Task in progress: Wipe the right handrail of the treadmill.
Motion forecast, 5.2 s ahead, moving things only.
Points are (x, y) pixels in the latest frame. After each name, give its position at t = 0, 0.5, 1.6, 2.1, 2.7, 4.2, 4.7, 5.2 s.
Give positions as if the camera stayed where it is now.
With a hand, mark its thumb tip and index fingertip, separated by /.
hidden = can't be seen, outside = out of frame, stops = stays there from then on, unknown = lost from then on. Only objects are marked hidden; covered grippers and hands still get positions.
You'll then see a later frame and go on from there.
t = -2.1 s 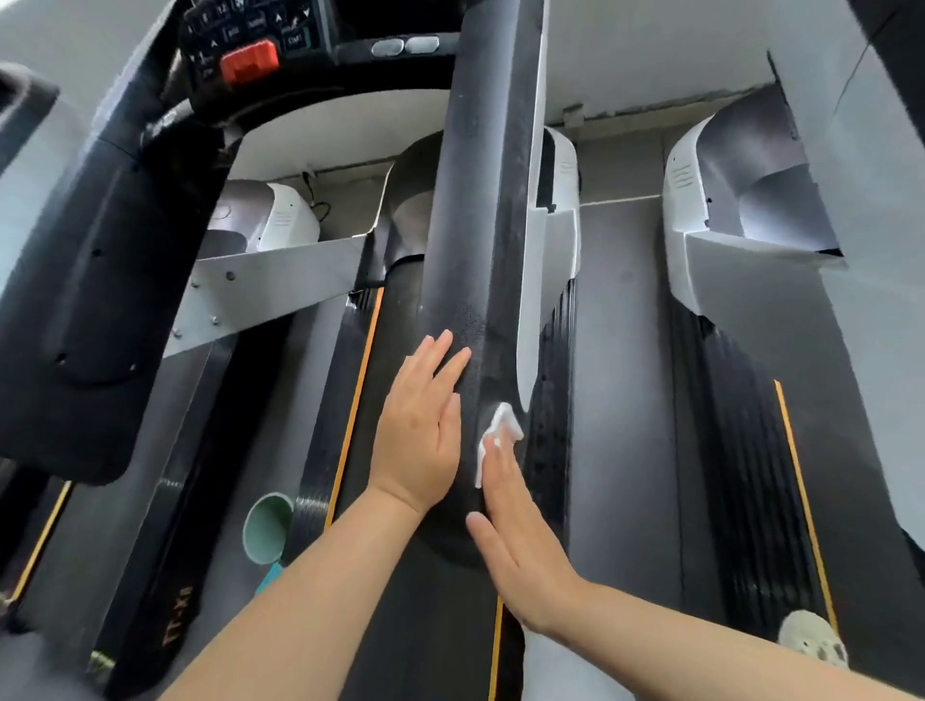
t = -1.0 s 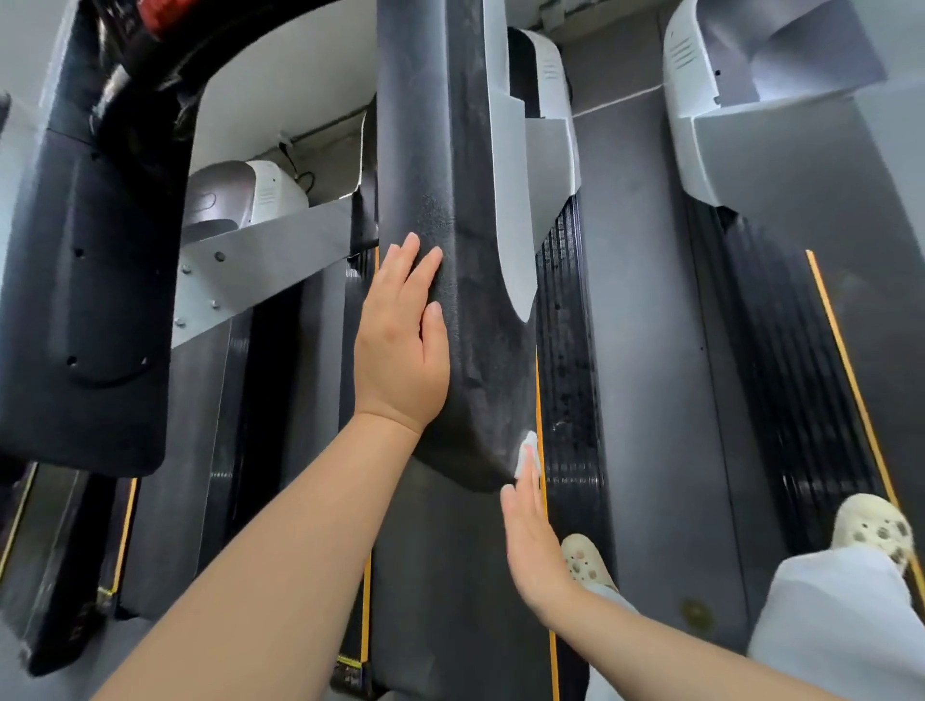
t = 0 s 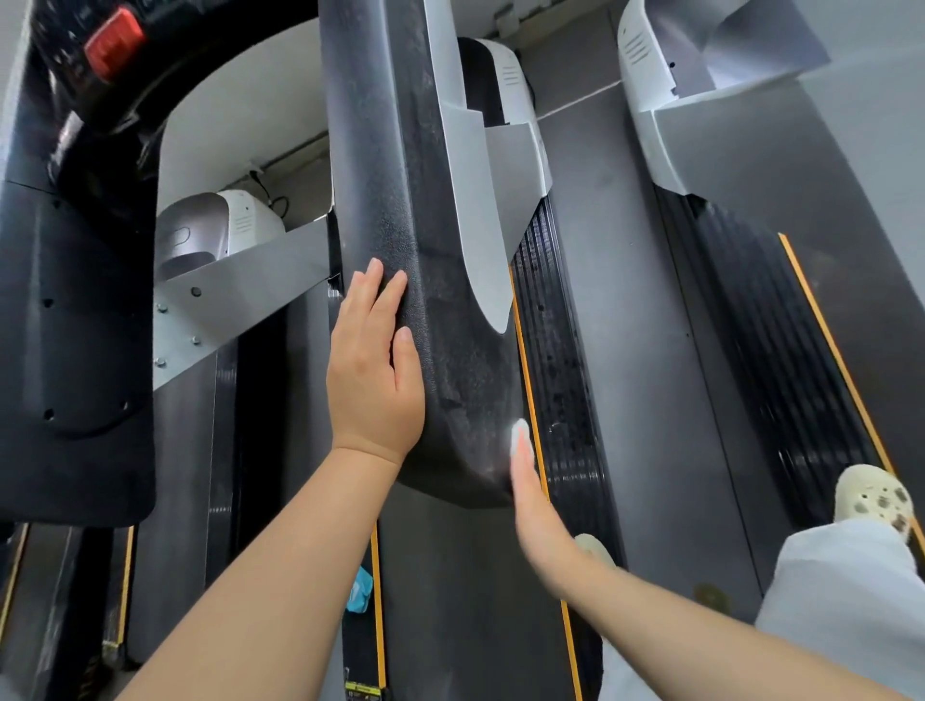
white wet wipe: (520, 434) (503, 380) (513, 340) (482, 312) (500, 302) (494, 250) (454, 181) (423, 201)
left hand: (397, 322)/(395, 269) (395, 322)/(394, 269) (392, 321)/(395, 272) (394, 322)/(398, 272) (408, 316)/(402, 273) (350, 170)/(371, 136) (348, 182)/(370, 138) (346, 167)/(372, 134)
right hand: (511, 444)/(517, 420) (499, 391)/(501, 359) (514, 328)/(493, 350) (479, 317)/(480, 288) (499, 289)/(494, 297) (490, 235)/(493, 250) (465, 172)/(451, 148) (406, 243)/(416, 193)

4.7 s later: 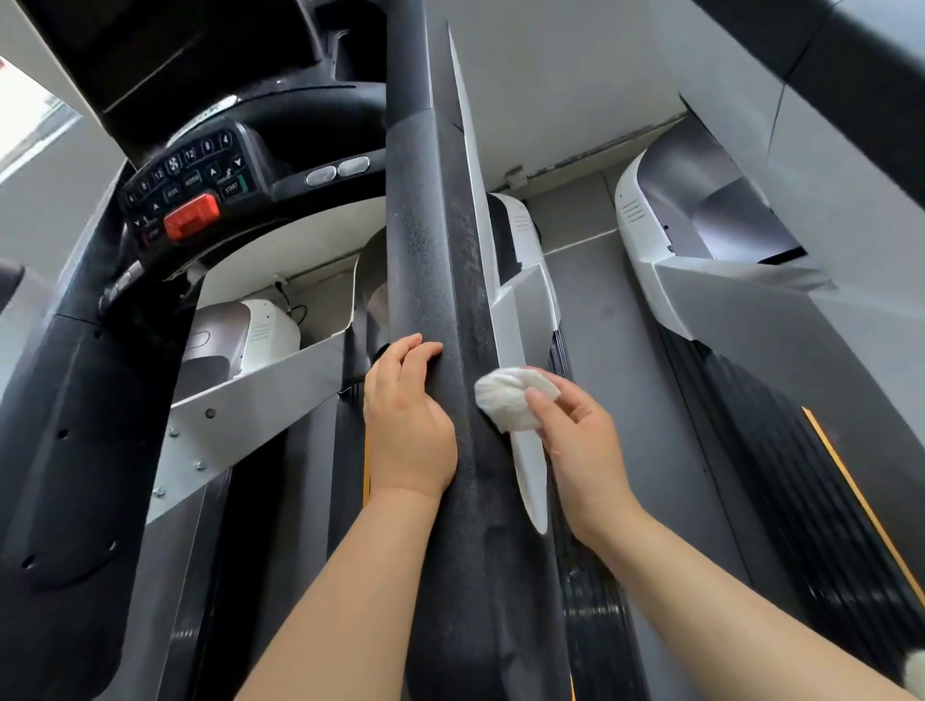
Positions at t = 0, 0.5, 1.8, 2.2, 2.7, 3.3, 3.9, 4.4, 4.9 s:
white wet wipe: (510, 397) (484, 425) (509, 390) (480, 387) (518, 374) (508, 345) (507, 325) (519, 338) (479, 314)
left hand: (408, 393)/(428, 347) (411, 386)/(432, 345) (435, 366)/(432, 335) (432, 369)/(432, 337) (430, 365)/(433, 336) (433, 375)/(433, 339) (419, 366)/(435, 335) (412, 243)/(423, 229) (412, 245)/(425, 231)
right hand: (522, 391)/(508, 368) (470, 475)/(475, 409) (512, 410)/(516, 367) (481, 417)/(476, 368) (516, 367)/(522, 362) (508, 332)/(508, 336) (500, 327)/(506, 313) (516, 321)/(509, 346) (465, 378)/(487, 308)

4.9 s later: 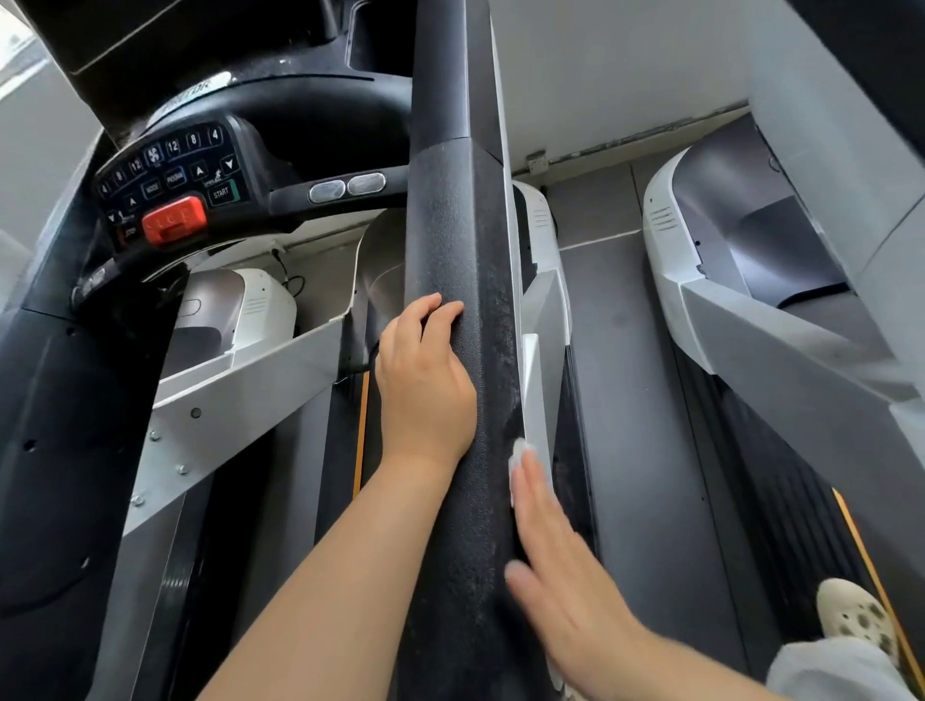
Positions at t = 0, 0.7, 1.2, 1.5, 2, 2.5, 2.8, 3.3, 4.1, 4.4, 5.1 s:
white wet wipe: (519, 458) (517, 349) (506, 333) (526, 419) (538, 389) (537, 375) (537, 368) (527, 351) (515, 424) (502, 255) (503, 356)
right hand: (497, 556)/(528, 446) (491, 404)/(515, 340) (484, 403)/(505, 335) (510, 459)/(528, 399) (538, 402)/(541, 376) (540, 388)/(541, 369) (546, 378)/(536, 358) (532, 363)/(524, 344) (498, 493)/(520, 408) (485, 295)/(499, 251) (499, 437)/(496, 361)

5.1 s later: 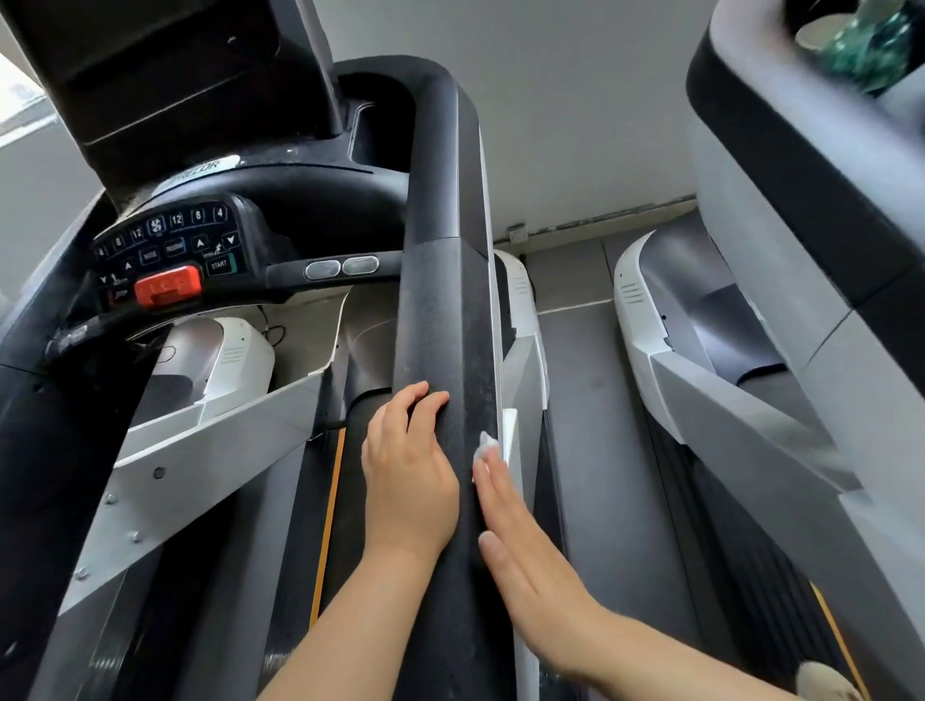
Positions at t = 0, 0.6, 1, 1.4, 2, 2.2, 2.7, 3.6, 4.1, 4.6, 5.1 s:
white wet wipe: (486, 448) (477, 402) (506, 482) (494, 387) (514, 486) (510, 432) (503, 398) (500, 356) (489, 344) (471, 274) (483, 395)
left hand: (423, 429)/(437, 396) (424, 430)/(437, 396) (423, 430)/(436, 394) (423, 430)/(435, 395) (443, 351)/(451, 330) (450, 329)/(446, 301) (447, 331)/(451, 302) (448, 329)/(452, 301) (444, 331)/(451, 299) (442, 321)/(443, 297) (434, 337)/(440, 294)
right hand: (480, 531)/(479, 452) (470, 470)/(479, 403) (494, 556)/(505, 481) (478, 439)/(490, 389) (510, 540)/(505, 484) (510, 437)/(505, 421) (508, 382)/(493, 402) (501, 360)/(502, 342) (477, 367)/(499, 327) (466, 303)/(474, 266) (480, 463)/(478, 399)

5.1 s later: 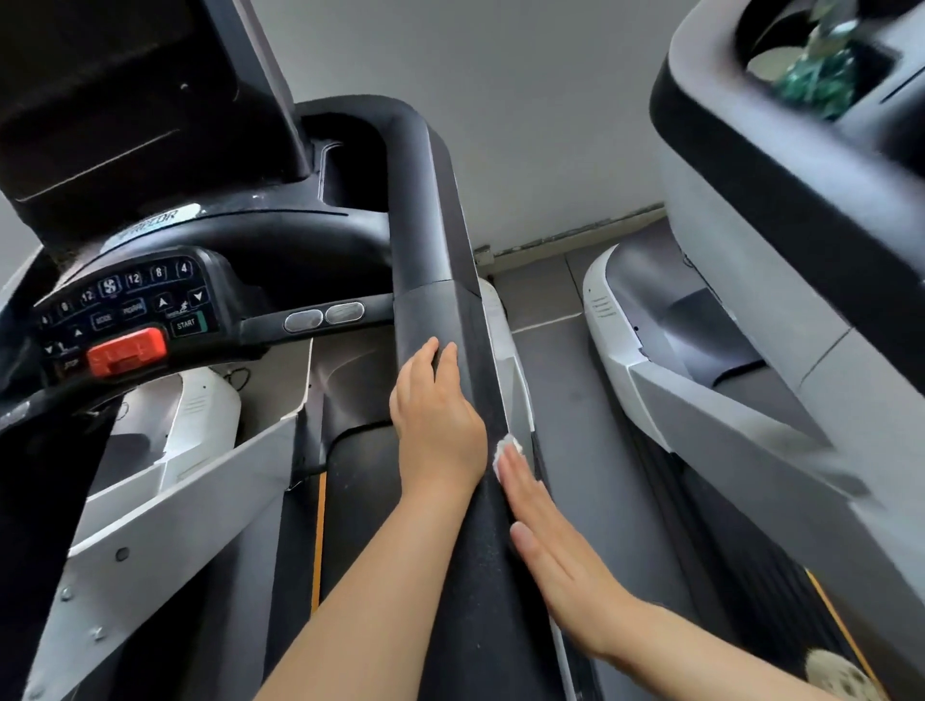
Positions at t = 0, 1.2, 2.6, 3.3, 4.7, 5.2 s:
white wet wipe: (506, 452) (500, 394) hidden (504, 379) (500, 383) (510, 408)
left hand: (440, 389)/(441, 342) (437, 387)/(432, 350) (448, 378)/(434, 353) (467, 294)/(463, 291) (454, 290)/(462, 284) (454, 289)/(463, 284)
right hand: (514, 530)/(499, 456) (491, 440)/(497, 387) (488, 335)/(489, 314) (505, 387)/(502, 371) (507, 372)/(492, 388) (515, 406)/(508, 398)

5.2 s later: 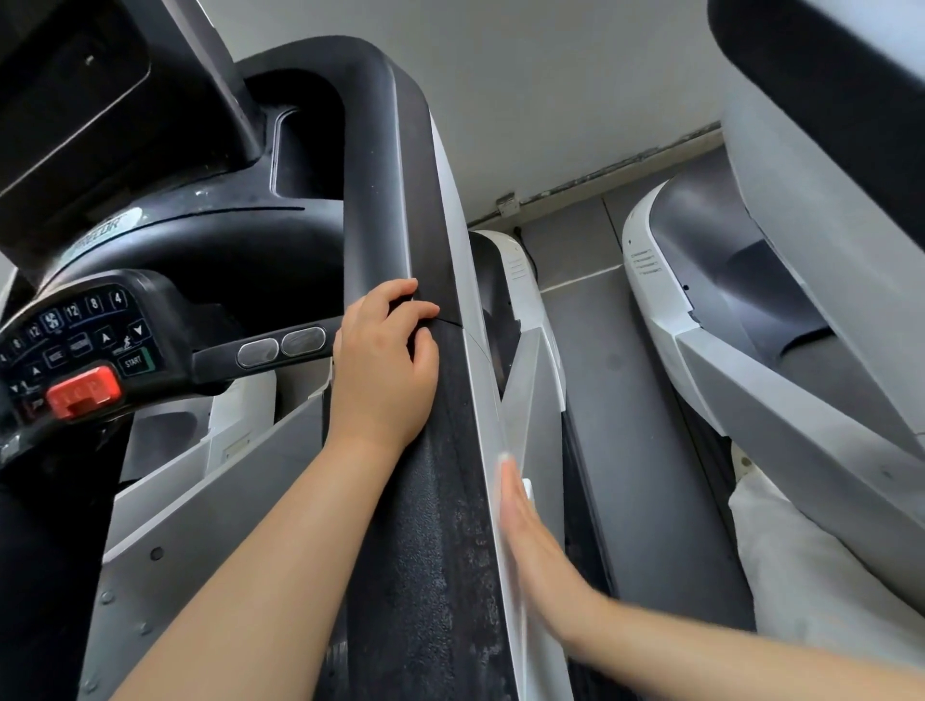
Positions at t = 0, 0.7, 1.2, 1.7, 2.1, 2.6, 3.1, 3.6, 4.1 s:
white wet wipe: (504, 465) (487, 360) (449, 448) (411, 203) (410, 318) (377, 230) (347, 146) (353, 80) (346, 154)
left hand: (415, 327)/(433, 311) (417, 329)/(431, 307) (389, 307)/(419, 281) (368, 305)/(372, 255) (369, 309)/(364, 253) (365, 316)/(363, 282) (336, 243)/(336, 211) (372, 211)/(390, 206) (348, 221)/(348, 182)
right hand: (507, 473)/(505, 443) (491, 366)/(481, 345) (448, 557)/(439, 458) (412, 223)/(414, 236) (403, 395)/(399, 320) (387, 277)/(369, 247) (354, 172)/(341, 161) (351, 104)/(352, 101) (360, 176)/(345, 176)

